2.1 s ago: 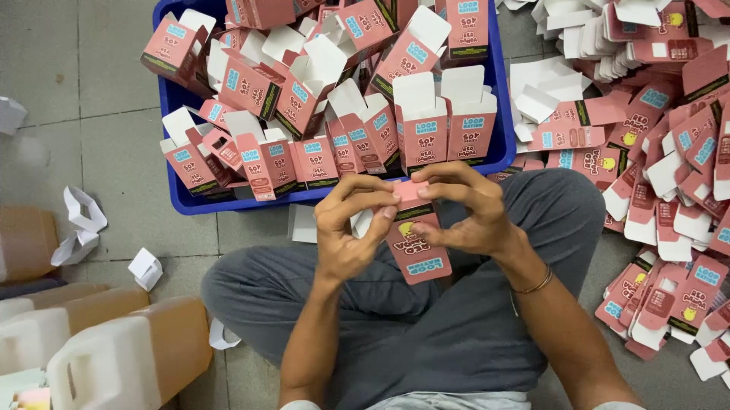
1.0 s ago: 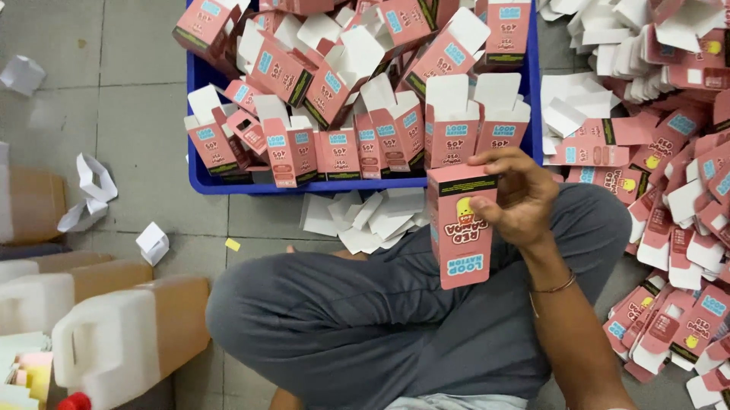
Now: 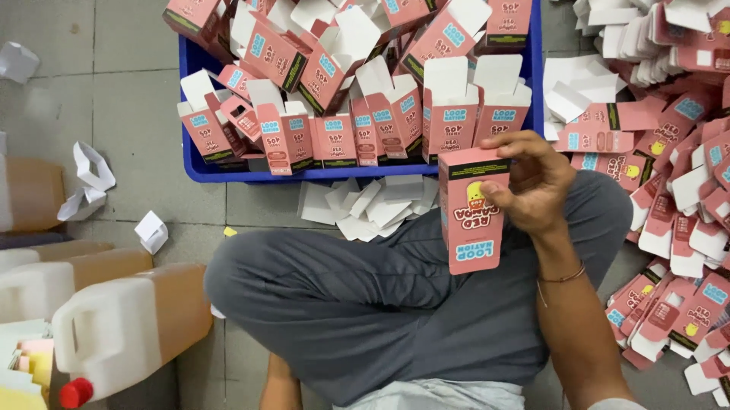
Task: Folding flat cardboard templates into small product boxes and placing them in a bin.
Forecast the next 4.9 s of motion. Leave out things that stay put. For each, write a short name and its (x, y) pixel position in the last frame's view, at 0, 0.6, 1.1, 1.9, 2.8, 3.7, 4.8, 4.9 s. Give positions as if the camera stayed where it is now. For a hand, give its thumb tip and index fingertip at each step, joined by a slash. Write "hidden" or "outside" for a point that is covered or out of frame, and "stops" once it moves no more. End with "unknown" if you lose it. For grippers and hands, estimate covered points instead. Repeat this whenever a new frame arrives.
pink Red Panda carton: (473, 211) (473, 203) (459, 201) (488, 160) (468, 181) (444, 191) stops
white cardboard insert: hidden hidden hidden (376, 228) (413, 215) (456, 199) (460, 197) (475, 194)
left hand: (192, 282)/(210, 296) (297, 236)/(291, 232) (363, 222)/(350, 214) (364, 238)/(354, 238) (390, 245)/(376, 244) (426, 215)/(437, 189) (463, 225)/(471, 201) (472, 230)/(484, 203)
right hand: (480, 186)/(502, 156) (479, 179)/(503, 147) (478, 176)/(498, 141) (531, 130)/(497, 128) (490, 157)/(475, 163) (526, 165)/(452, 157) (452, 227)/(463, 175) (454, 229)/(468, 175)

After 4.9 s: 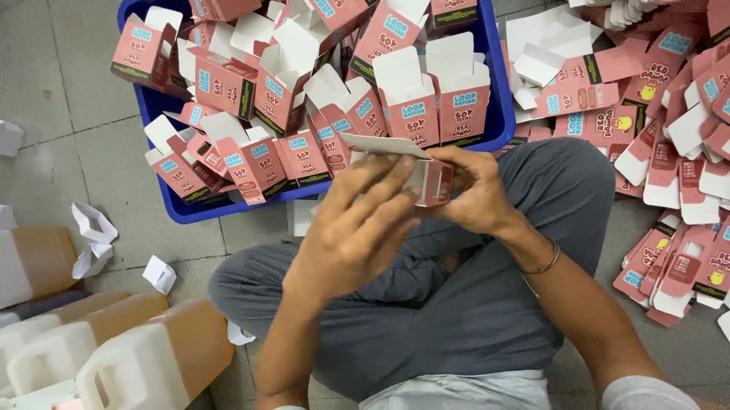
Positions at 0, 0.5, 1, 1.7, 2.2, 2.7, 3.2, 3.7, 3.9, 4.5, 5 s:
pink Red Panda carton: (413, 177) (422, 169) (411, 174) (397, 168) (341, 62) outside stops
white cardboard insert: (408, 182) (424, 184) (413, 186) (393, 165) hidden hidden hidden hidden hidden hidden hidden
pink Red Panda carton: hidden hidden hidden hidden hidden hidden hidden outside outside outside (454, 142)
left hand: (415, 217)/(415, 190) (400, 209)/(444, 189) (404, 207)/(415, 180) (396, 213)/(355, 145) (321, 93)/(319, 95) (347, 111)/(344, 120) (387, 223)/(387, 225) (408, 233)/(408, 226) (411, 237)/(411, 230) (412, 232)/(412, 227) (411, 198)/(405, 176)
right hand: (417, 215)/(418, 159) (426, 200)/(431, 179) (418, 214)/(415, 168) (396, 223)/(399, 180) (489, 115)/(466, 104) (476, 123)/(475, 119) (715, 123)/(711, 140) (676, 128)/outside (718, 107)/outside outside (488, 138)/(485, 83)

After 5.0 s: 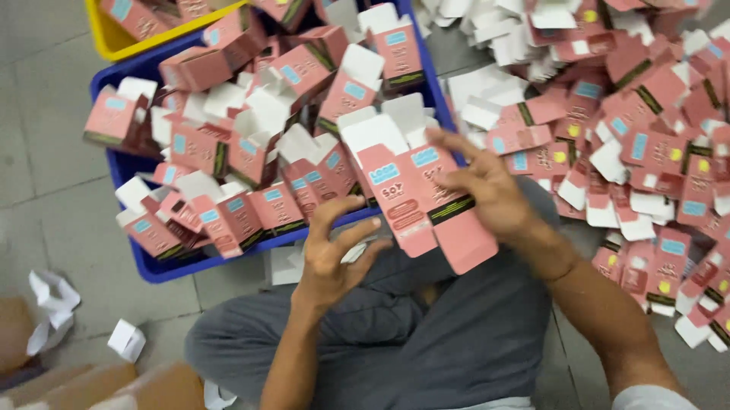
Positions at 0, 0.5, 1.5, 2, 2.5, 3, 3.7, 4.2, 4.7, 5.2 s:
pink Red Panda carton: (420, 184) (368, 223) (366, 203) (377, 223) (379, 245) (382, 262) (375, 267) (375, 265) (385, 267) (387, 267)
left hand: (386, 239)/(379, 221) (321, 225)/(315, 226) (360, 229)/(347, 211) (375, 251)/(347, 210) (364, 256)/(357, 224) (366, 256)/(348, 231) (361, 240)/(360, 232) (361, 243)/(367, 239) (374, 251)/(373, 234) (373, 245)/(373, 223)
right hand: (449, 179)/(440, 132) (424, 205)/(397, 186) (380, 229)/(386, 196) (389, 242)/(407, 178) (386, 255)/(388, 216) (387, 258)/(397, 219) (379, 266)/(380, 236) (380, 263)/(384, 229) (387, 261)/(392, 229) (391, 251)/(398, 219)

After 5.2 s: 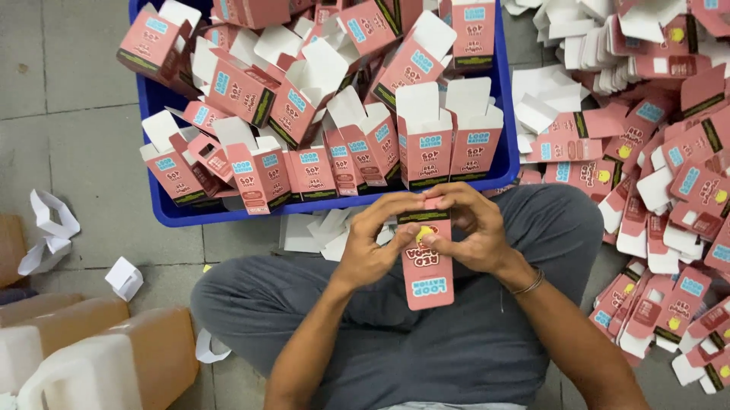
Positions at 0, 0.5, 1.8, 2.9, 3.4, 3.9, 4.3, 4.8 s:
pink Red Panda carton: (427, 253) (448, 236) (477, 178) (446, 189) (435, 206) (440, 204) (444, 202) (436, 205)
white cardboard insert: hidden hidden hidden (387, 236) (434, 219) (454, 215) (457, 218) (459, 219)
left hand: (420, 227)/(424, 205) (416, 245)/(421, 213) (381, 230)/(372, 219) (397, 261)/(398, 224) (437, 241)/(448, 198) (449, 237)/(466, 192) (456, 240)/(470, 202) (463, 243)/(474, 198)
right hand: (428, 238)/(441, 206) (457, 215)/(437, 167) (457, 211)/(477, 192) (435, 223)/(455, 185) (429, 232)/(448, 196) (430, 232)/(446, 188) (433, 233)/(452, 186) (435, 232)/(454, 191)

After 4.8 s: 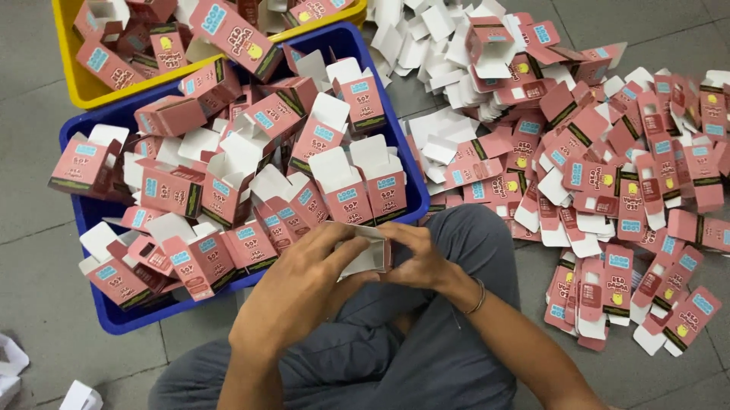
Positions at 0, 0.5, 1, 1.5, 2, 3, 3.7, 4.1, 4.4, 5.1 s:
pink Red Panda carton: (363, 251) (363, 246) (381, 231) (379, 231) (379, 236) (380, 220) hidden hidden hidden hidden
white cardboard insert: (360, 259) (371, 255) (388, 241) (387, 240) (385, 246) (379, 211) hidden hidden hidden hidden
left hand: (370, 279)/(368, 238) (364, 282)/(374, 240) (389, 257)/(388, 240) (393, 258)/(387, 244) (384, 256)/(387, 247) (373, 259)/(341, 199) (336, 160)/(333, 159) (341, 285)/(338, 280) (346, 288)/(342, 286) (383, 297)/(378, 289)
right hand: (370, 275)/(373, 235) (366, 280)/(368, 240) (378, 267)/(384, 220) (374, 265)/(381, 227) (375, 264)/(380, 232) (396, 258)/(400, 187) (424, 207)/(425, 188) (532, 174)/(533, 164) (584, 194)/(631, 177) (589, 216)/(596, 145)

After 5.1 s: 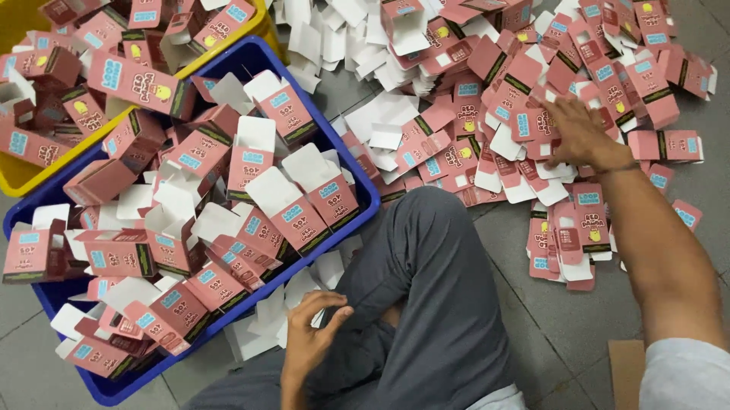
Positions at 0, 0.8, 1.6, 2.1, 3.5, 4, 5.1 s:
pink Red Panda carton: (538, 124) (400, 169) (252, 327) (273, 325) (298, 347) (307, 349) (293, 340)
left hand: (352, 313)/(346, 305) (344, 298)/(338, 283) (308, 326)/(269, 290) (299, 319)/(246, 278) (317, 304)/(306, 292) (318, 304)/(314, 287) (308, 281)/(301, 283)
right hand: (550, 171)/(540, 99) (438, 150)/(433, 126) (337, 251)/(306, 267) (333, 320)/(305, 271) (345, 302)/(331, 273) (346, 303)/(335, 263) (330, 305)/(312, 266)

